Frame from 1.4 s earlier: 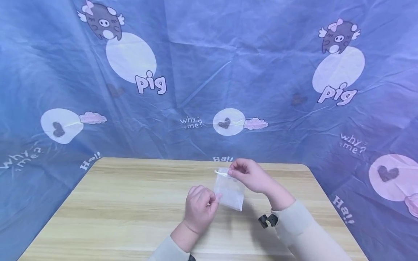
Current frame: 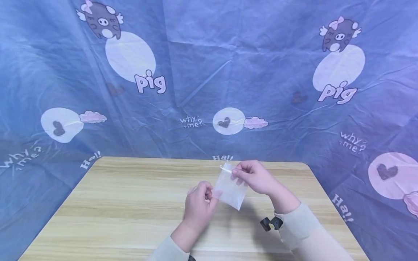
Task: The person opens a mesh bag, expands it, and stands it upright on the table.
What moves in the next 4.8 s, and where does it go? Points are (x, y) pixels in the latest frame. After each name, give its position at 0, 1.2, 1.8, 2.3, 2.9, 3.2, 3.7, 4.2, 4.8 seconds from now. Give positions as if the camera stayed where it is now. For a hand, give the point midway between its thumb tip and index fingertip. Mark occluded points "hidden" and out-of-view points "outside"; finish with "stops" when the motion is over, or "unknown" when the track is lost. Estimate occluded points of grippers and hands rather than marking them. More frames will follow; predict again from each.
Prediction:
left hand: (221, 192) (222, 197) (231, 198) (224, 193) (230, 203) (230, 200) (223, 192) (219, 194) (219, 192)

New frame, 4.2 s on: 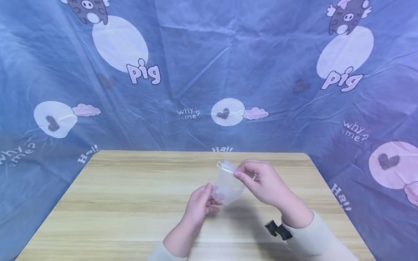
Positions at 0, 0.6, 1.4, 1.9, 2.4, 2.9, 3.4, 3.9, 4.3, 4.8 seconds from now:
small white mesh drawstring bag: (228, 183) (227, 185) (228, 185) (229, 185) (226, 184) (227, 191) (226, 197) (225, 199) stops
left hand: (219, 189) (219, 187) (219, 191) (220, 194) (220, 193) (223, 195) (223, 197) (223, 200) (221, 201) (220, 202)
right hand: (240, 178) (239, 179) (238, 181) (238, 180) (235, 181) (234, 188) (234, 195) (234, 200) stops

